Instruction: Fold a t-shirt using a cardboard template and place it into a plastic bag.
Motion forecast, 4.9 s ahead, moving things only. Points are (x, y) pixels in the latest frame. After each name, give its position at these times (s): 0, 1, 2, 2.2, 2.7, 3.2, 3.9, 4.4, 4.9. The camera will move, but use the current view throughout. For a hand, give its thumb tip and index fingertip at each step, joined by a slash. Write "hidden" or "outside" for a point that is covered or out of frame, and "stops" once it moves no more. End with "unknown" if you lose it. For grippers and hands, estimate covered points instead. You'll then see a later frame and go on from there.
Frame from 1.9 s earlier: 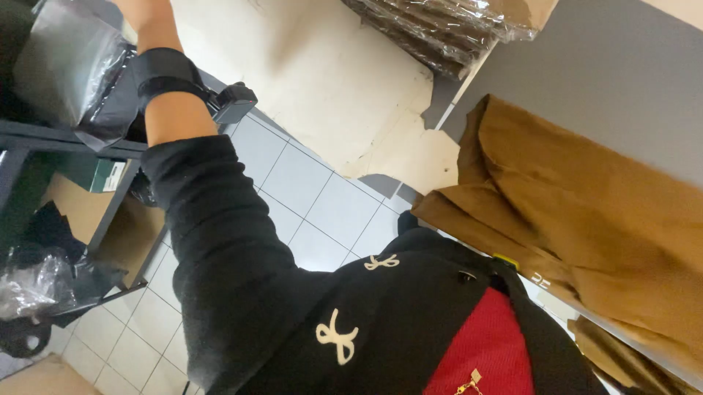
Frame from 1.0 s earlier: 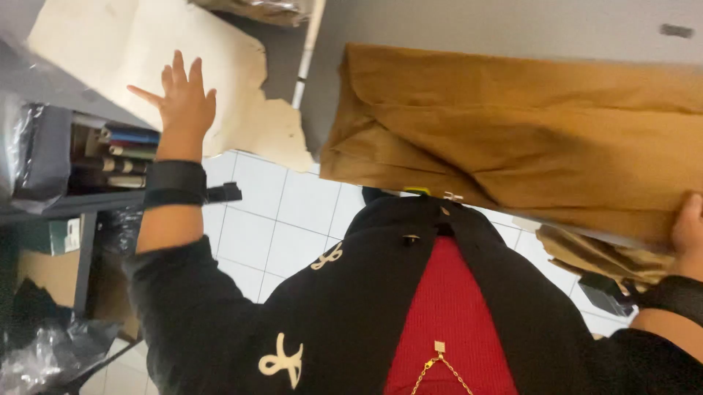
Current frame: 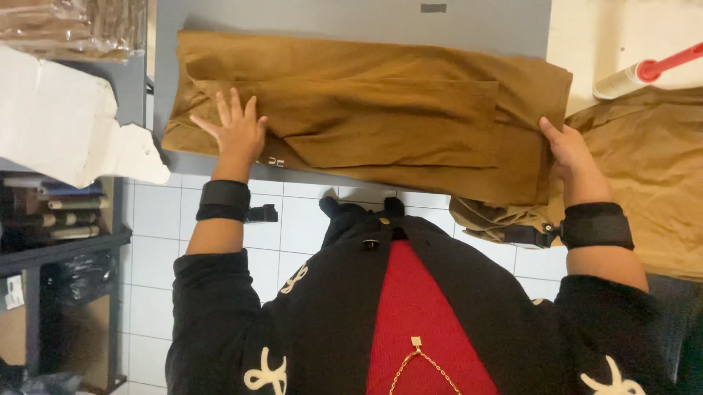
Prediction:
brown t-shirt with green logo: (373, 115) (381, 112) (337, 99) (338, 98) (341, 88) (344, 85) (382, 86) (347, 80) (329, 89)
left hand: (262, 120)/(255, 98) (290, 140)/(285, 102) (295, 147)/(290, 114) (296, 145)/(291, 112) (290, 133)/(286, 99) (292, 134)/(288, 99) (284, 132)/(265, 101) (275, 138)/(273, 118) (258, 140)/(264, 129)
right hand: (544, 118)/(535, 122) (587, 107)/(589, 82) (378, 186)/(371, 155) (395, 198)/(384, 168) (490, 32)/(491, 11) (485, 15)/(498, 12) (511, 62)/(510, 45) (380, 33)/outside (288, 178)/(276, 131)

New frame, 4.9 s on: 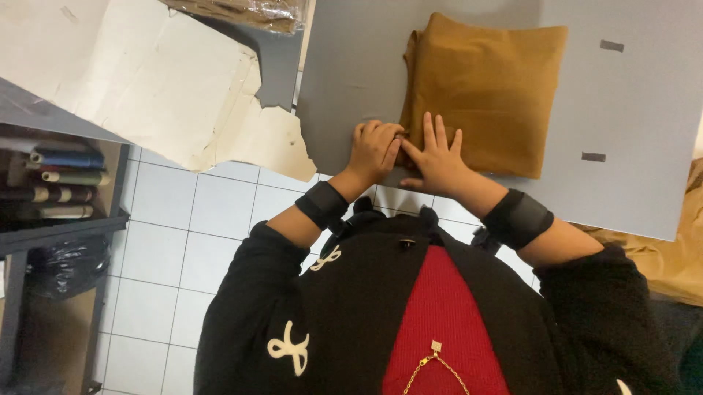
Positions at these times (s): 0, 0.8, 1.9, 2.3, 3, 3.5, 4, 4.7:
brown t-shirt with green logo: (483, 99) (459, 119) (441, 113) (445, 123) (454, 120) (445, 108) stops
left hand: (398, 142)/(401, 131) (347, 134)/(348, 109) (387, 132)/(379, 130) (403, 142)/(387, 133) (395, 137)/(385, 136) (399, 72)/(385, 71) (393, 40)/(383, 31) (385, 157)/(406, 139)
right hand: (404, 183)/(400, 134) (543, 128)/(564, 131) (502, 166)/(506, 166) (513, 69)/(528, 59) (522, 68)/(543, 57) (499, 134)/(514, 123) (502, 152)/(503, 140) (464, 188)/(459, 155)

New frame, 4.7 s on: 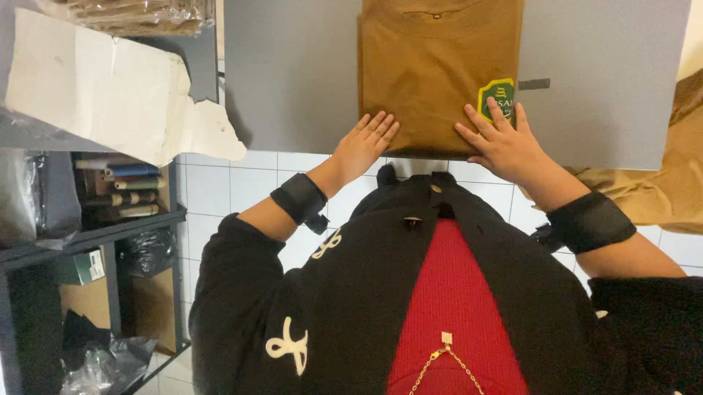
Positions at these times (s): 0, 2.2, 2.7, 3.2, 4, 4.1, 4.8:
brown t-shirt with green logo: (439, 75) (491, 42) (491, 42) (432, 54) (439, 83) (442, 82) (491, 109)
clear plastic bag: hidden outside hidden hidden (284, 36) (293, 29) (311, 52)
left hand: (380, 142)/(397, 120) outside unknown

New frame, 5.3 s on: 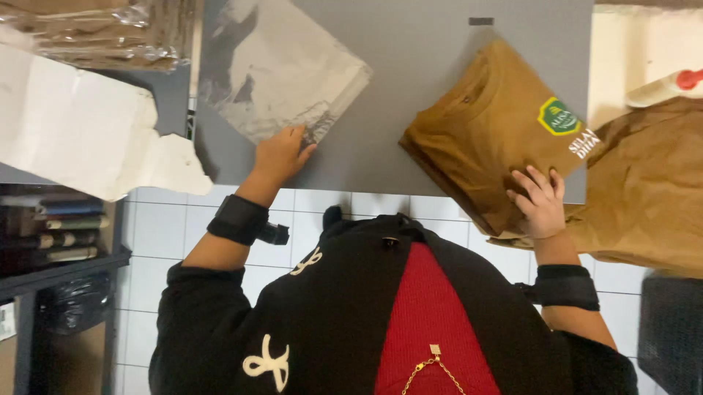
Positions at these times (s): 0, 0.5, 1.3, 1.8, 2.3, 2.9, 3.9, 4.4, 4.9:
brown t-shirt with green logo: (500, 137) (491, 115) (469, 105) (472, 125) (465, 118) (455, 108) (536, 147) (514, 171) (431, 121)
clear plastic bag: (286, 71) (287, 79) (287, 79) (287, 79) (287, 79) (287, 79) (277, 59) (302, 55) (329, 38)
left hand: (316, 148)/(307, 124) (393, 138)/(401, 131) (364, 130)/(393, 121) (376, 170)/(415, 150) (404, 157)/(416, 151) (407, 111)/(376, 100) (318, 103)/(312, 96) (306, 83)/(305, 84) (345, 72)/(344, 68)
right hand: (508, 192)/(514, 157) (504, 184)/(496, 169) (526, 173)/(511, 141) (528, 172)/(507, 163) (528, 141)/(521, 141) (502, 78)/(507, 50) (538, 157)/(542, 129) (519, 175)/(537, 165) (436, 138)/(449, 117)

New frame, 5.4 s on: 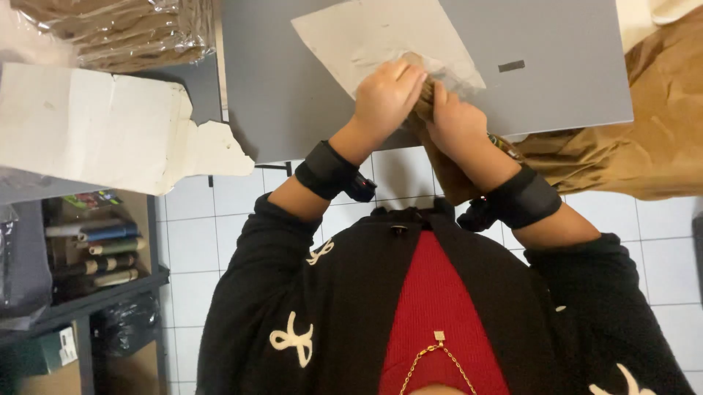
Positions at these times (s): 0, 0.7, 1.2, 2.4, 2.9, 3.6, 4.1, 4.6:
brown t-shirt with green logo: (445, 137) (457, 69) (448, 63) (464, 73) (491, 91) (489, 106) (495, 112) (476, 123)
clear plastic bag: (390, 46) (372, 29) (410, 14) (418, 29) (433, 58) (442, 104) (448, 107) (430, 108)
left hand: (423, 78)/(423, 72) (449, 83)/(452, 70) (445, 84)/(446, 75) (433, 121)/(437, 87) (425, 117)/(421, 83) (378, 59)/(378, 48) (383, 71)/(391, 68) (407, 57)/(403, 56)
right hand: (424, 117)/(439, 92) (439, 57)/(440, 10) (472, 64)/(456, 67) (453, 66)/(460, 29) (491, 81)/(479, 57) (458, 114)/(436, 83) (471, 124)/(447, 100) (442, 117)/(407, 71)

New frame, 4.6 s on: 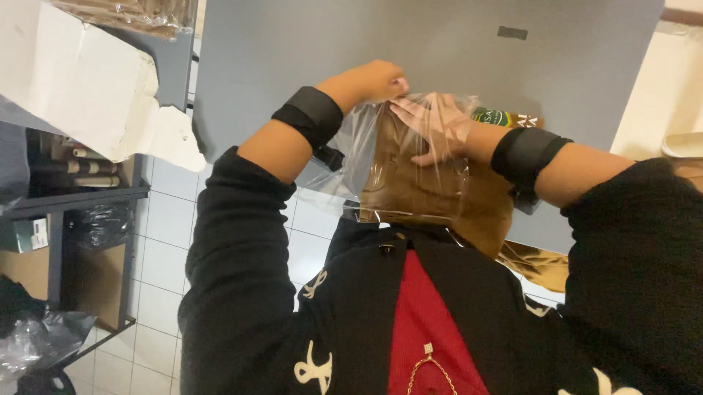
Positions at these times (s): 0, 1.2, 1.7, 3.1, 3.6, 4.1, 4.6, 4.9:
brown t-shirt with green logo: (445, 176) (432, 154) (470, 134) (396, 2) (395, 43) outside (449, 83) (450, 90)
clear plastic bag: (393, 159) (384, 144) (353, 132) (396, 9) (394, 50) (449, 2) (448, 91) (449, 97)
left hand: (402, 83)/(400, 78) (412, 207)/(435, 191) (427, 140)/(454, 121) unknown
right hand: (414, 160)/(394, 102) (507, 153)/(509, 120) (545, 128)/(554, 92) outside (541, 28)/(533, 5) (621, 41)/(613, 33) (498, 187)/(486, 175) (510, 206)/(504, 178)

